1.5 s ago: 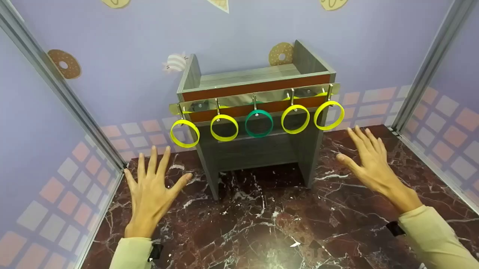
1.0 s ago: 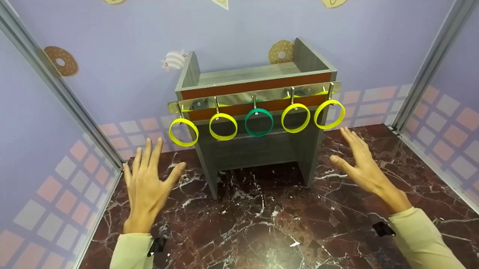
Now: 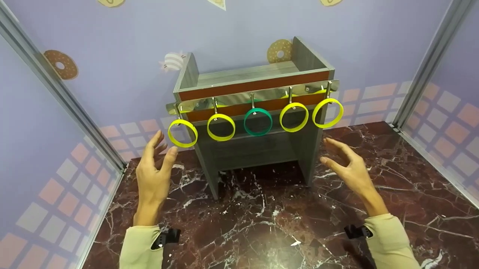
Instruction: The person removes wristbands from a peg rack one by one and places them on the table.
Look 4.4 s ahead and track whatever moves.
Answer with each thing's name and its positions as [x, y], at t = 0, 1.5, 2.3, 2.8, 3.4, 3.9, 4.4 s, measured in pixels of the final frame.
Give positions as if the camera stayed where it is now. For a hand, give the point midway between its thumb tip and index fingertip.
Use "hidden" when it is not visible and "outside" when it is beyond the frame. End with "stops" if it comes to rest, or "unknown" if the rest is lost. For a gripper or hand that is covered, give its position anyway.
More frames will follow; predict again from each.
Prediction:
yellow wristband: [183, 134] [184, 134] [184, 133] [184, 131] [180, 135] [174, 147] [174, 162]
left hand: [165, 137] [170, 137] [170, 134] [169, 130] [164, 134] [159, 148] [161, 163]
right hand: [321, 146] [310, 158] stops

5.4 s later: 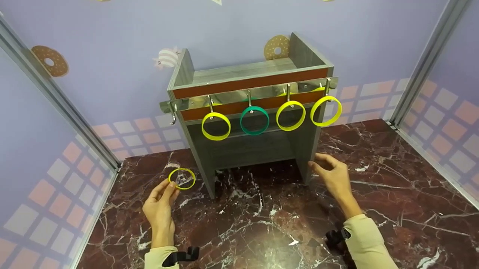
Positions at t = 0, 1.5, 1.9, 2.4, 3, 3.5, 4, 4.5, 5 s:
yellow wristband: [182, 179] [193, 198] stops
left hand: [170, 178] [181, 195] [180, 196] [179, 197] [173, 180] [174, 164] [192, 147] [203, 135] [200, 130]

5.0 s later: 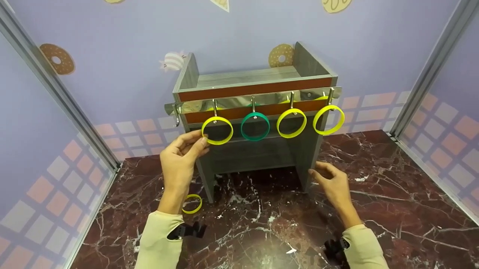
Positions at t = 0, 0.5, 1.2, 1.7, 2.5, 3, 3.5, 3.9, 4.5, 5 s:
yellow wristband: [217, 131] [217, 130] [212, 125] [195, 133] [178, 157] [177, 162] [166, 171] [168, 182] [167, 195] [168, 201]
left hand: [203, 134] [201, 130] [195, 128] [178, 138] [164, 163] [162, 168] [153, 173] [156, 183] [155, 194] [156, 200]

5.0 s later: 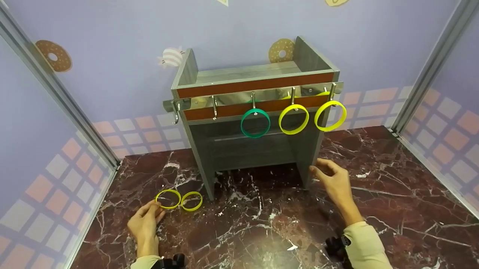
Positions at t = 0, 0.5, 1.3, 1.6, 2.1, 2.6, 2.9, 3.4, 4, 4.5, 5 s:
left hand: [156, 198] [156, 202] [160, 204] [159, 203] [163, 191] [179, 175] [190, 169] [212, 157] [231, 144] [242, 132] [244, 127]

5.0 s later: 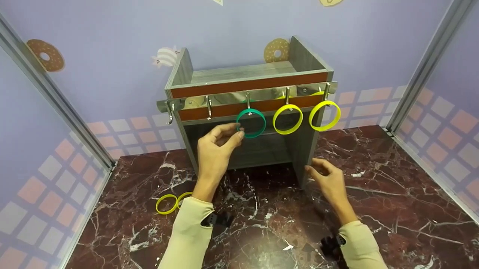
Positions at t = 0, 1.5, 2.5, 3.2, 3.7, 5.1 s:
green wristband: [251, 123] [245, 124] [216, 148] [193, 158] [179, 162] [148, 188]
left hand: [239, 127] [230, 126] [204, 152] [182, 161] [168, 166] [138, 189]

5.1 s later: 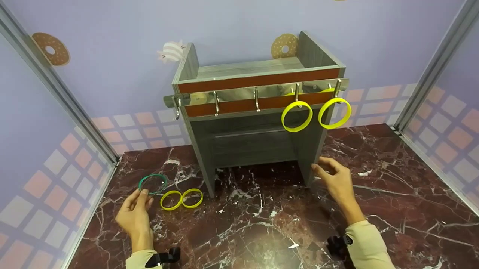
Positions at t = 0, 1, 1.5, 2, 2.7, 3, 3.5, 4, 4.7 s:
green wristband: [153, 184] [149, 201] stops
left hand: [143, 185] [135, 202] [138, 204] [137, 204] [145, 187] [158, 178] [181, 168] [193, 162] [199, 161]

